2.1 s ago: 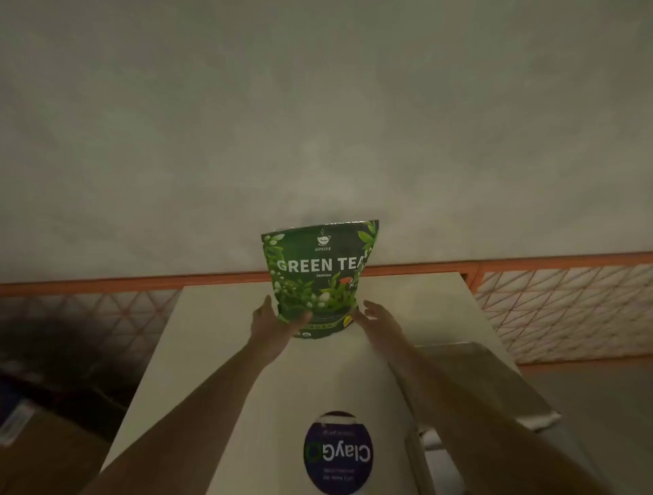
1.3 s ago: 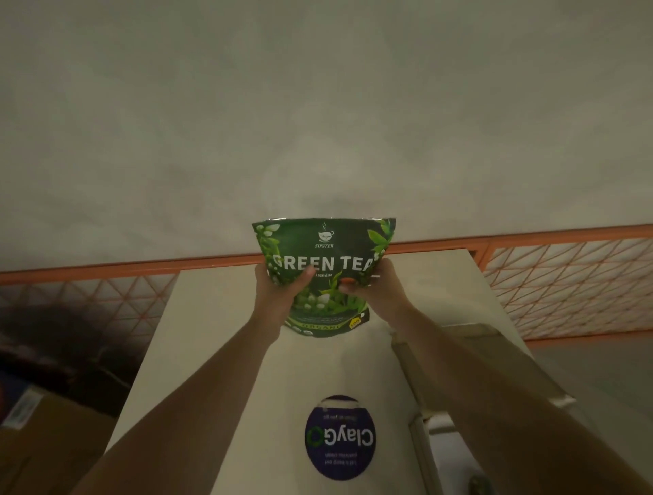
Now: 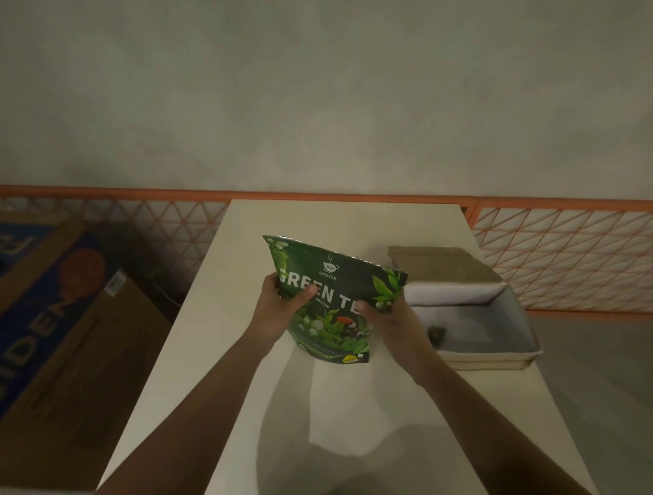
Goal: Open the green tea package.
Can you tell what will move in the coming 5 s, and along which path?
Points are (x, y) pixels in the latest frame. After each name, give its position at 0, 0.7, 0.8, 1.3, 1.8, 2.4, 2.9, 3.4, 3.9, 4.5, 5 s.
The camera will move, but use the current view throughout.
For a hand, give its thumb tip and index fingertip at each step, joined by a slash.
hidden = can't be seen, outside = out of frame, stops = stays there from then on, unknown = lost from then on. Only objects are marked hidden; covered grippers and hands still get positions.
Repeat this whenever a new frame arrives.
green tea pouch: (332, 301) (320, 306) (320, 307) (321, 312) (319, 311) (319, 310) (321, 306) (328, 304) (330, 306) (328, 312) (325, 310)
left hand: (318, 286)/(299, 275) (334, 275)/(330, 286) (337, 280)/(332, 295) (336, 289)/(332, 308) (327, 300)/(331, 320) (325, 302)/(329, 322) (328, 304)/(331, 320) (327, 283)/(330, 307) (324, 286)/(336, 299) (318, 274)/(330, 295) (319, 266)/(327, 288)
right hand: (358, 304)/(362, 286) (348, 294)/(345, 301) (343, 303)/(339, 308) (343, 312)/(337, 316) (342, 312)/(330, 323) (340, 319)/(334, 318) (347, 322)/(338, 327) (335, 305)/(331, 297) (346, 305)/(332, 306) (331, 292)/(327, 282) (331, 285)/(327, 277)

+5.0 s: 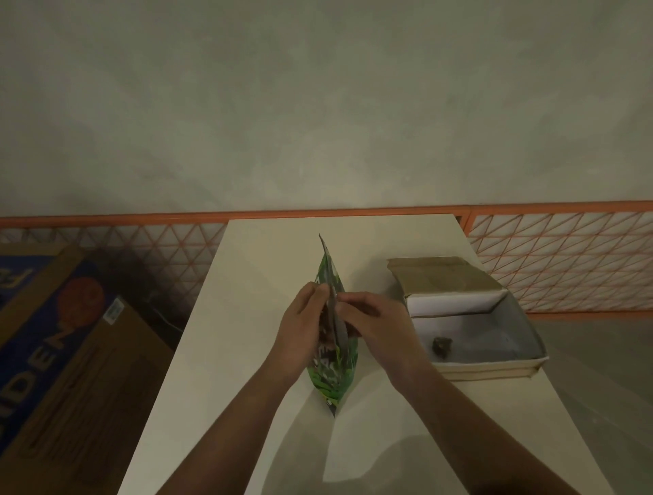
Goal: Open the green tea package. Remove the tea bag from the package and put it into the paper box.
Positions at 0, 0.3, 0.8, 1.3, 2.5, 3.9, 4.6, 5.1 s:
green tea pouch: (332, 329) (332, 329) (334, 330) (336, 334) (341, 320) (395, 323) (380, 322) (367, 328)
left hand: (323, 284)/(332, 306) (321, 277)/(325, 299) (328, 278)/(334, 300) (324, 258)/(324, 281) (292, 287)/(277, 261) (369, 297)/(360, 284) (350, 328)/(376, 316) (348, 330)/(378, 324)
right hand: (337, 303)/(332, 296) (337, 308)/(330, 302) (338, 302)/(333, 297) (347, 300)/(333, 294) (398, 293)/(395, 267) (431, 310)/(435, 314) (421, 324)/(428, 312) (374, 335)/(369, 320)

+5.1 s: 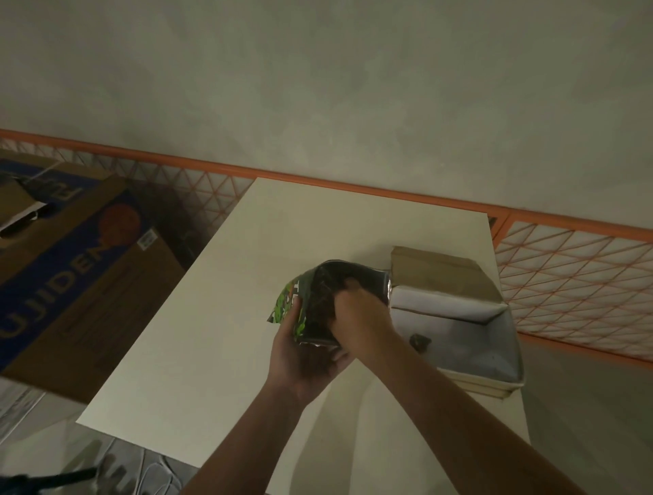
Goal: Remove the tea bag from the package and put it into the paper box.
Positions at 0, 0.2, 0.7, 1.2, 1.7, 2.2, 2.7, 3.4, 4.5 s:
green tea pouch: (324, 303) (324, 302) (326, 286) (330, 301) (335, 324) (328, 368) (319, 399) (310, 354) (314, 358)
pyramid tea bag: hidden hidden (357, 269) (400, 327) hidden hidden hidden hidden hidden
left hand: (304, 300)/(340, 303) (300, 295)/(336, 299) (301, 283)/(328, 283) (303, 304)/(332, 296) (305, 326)/(331, 310) (289, 368)/(325, 361) (284, 378)/(326, 381) (278, 323)/(320, 327) (270, 353)/(325, 349)
right hand: (331, 312)/(333, 297) (334, 305)/(335, 294) (367, 274)/(375, 268) (412, 321)/(412, 322) (402, 359)/(401, 360) (385, 411)/(386, 408) (347, 380)/(342, 360) (313, 350)/(306, 338) (317, 392)/(324, 375)

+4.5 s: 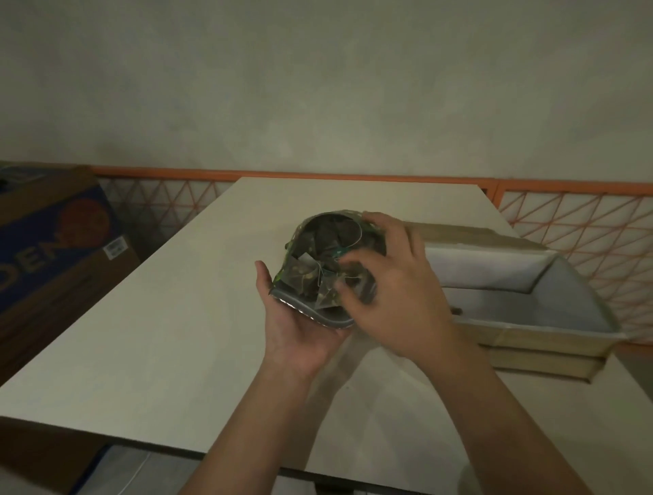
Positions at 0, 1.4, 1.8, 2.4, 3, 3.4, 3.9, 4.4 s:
green tea pouch: (326, 265) (334, 257) (342, 256) (342, 254) (337, 241) (343, 246) (352, 242) (356, 251)
pyramid tea bag: hidden (359, 251) (443, 259) hidden hidden hidden hidden hidden
pyramid tea bag: hidden (351, 285) (352, 277) (346, 269) (355, 270) (425, 198) (474, 203) (421, 292)
left hand: (269, 260)/(339, 255) (279, 252)/(346, 249) (280, 252)/(340, 242) (297, 251)/(343, 242) (295, 251)/(344, 244) (300, 241)/(346, 237) (312, 239)/(349, 231) (320, 244)/(360, 238)
right hand: (337, 284)/(344, 267) (363, 248)/(366, 248) (440, 248)/(456, 245) (351, 279)/(368, 248) (356, 266)/(360, 267) (433, 194)/(437, 198) (480, 204)/(492, 206) (429, 285)/(427, 267)

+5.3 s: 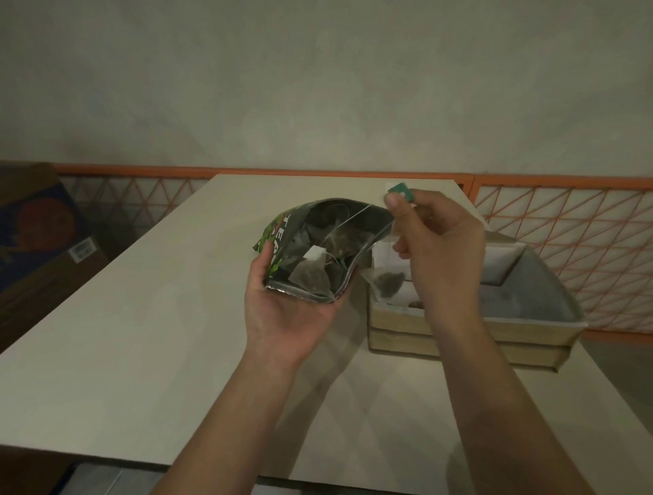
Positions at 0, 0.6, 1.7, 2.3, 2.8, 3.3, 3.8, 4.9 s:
pyramid tea bag: (386, 283) (434, 282) (405, 299) hidden hidden hidden hidden hidden
pyramid tea bag: (310, 276) (314, 272) (310, 273) (310, 273) (344, 233) (446, 196) (478, 199) hidden
right hand: (394, 193)/(393, 192) (442, 180)/(438, 182) (403, 255)/(400, 259) (379, 237)/(385, 248) (355, 235)/(353, 233) (473, 183)/(451, 175) (497, 182)/(486, 184) (377, 213)/(374, 214)

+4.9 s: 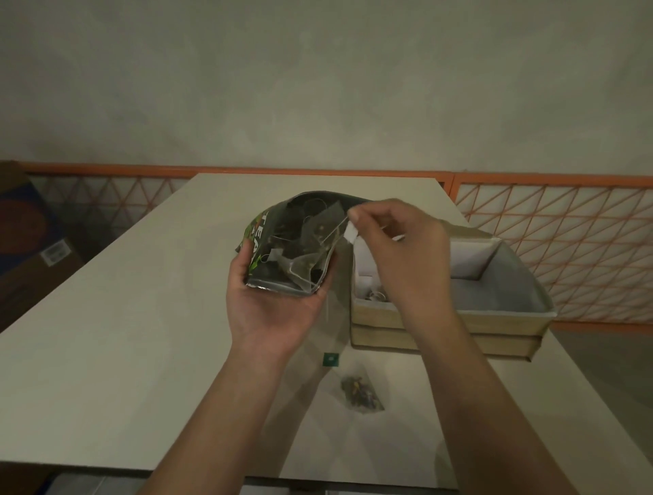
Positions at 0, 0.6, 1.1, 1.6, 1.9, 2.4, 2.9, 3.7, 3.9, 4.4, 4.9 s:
green tea pouch: (296, 241) (299, 241) (301, 241) (301, 240) (295, 238) (299, 238) (301, 240) (304, 245) (305, 249) (306, 259) (300, 251)
pyramid tea bag: (361, 394) (361, 394) (361, 394) (361, 394) (361, 394) (361, 394) (361, 394) (361, 394) (361, 394) (404, 330) hidden
pyramid tea bag: (300, 268) (292, 273) (294, 273) (287, 277) (349, 222) (377, 267) (385, 289) hidden hidden hidden hidden
left hand: (262, 236)/(300, 228) (264, 234)/(297, 223) (263, 236)/(301, 227) (254, 242)/(303, 235) (251, 240)/(290, 227) (258, 237)/(294, 226) (262, 239)/(296, 228) (263, 244)/(304, 236) (262, 246)/(307, 239) (269, 257)/(311, 249) (257, 248)/(301, 238)
right hand: (355, 210)/(352, 211) (426, 177)/(423, 183) (345, 261)/(341, 260) (284, 281)/(292, 271) (359, 223)/(362, 229) (374, 267)/(382, 251) (388, 286)/(382, 277) (389, 277)/(385, 269) (355, 355)/(353, 340) (399, 317)/(402, 306) (341, 262)/(341, 252)

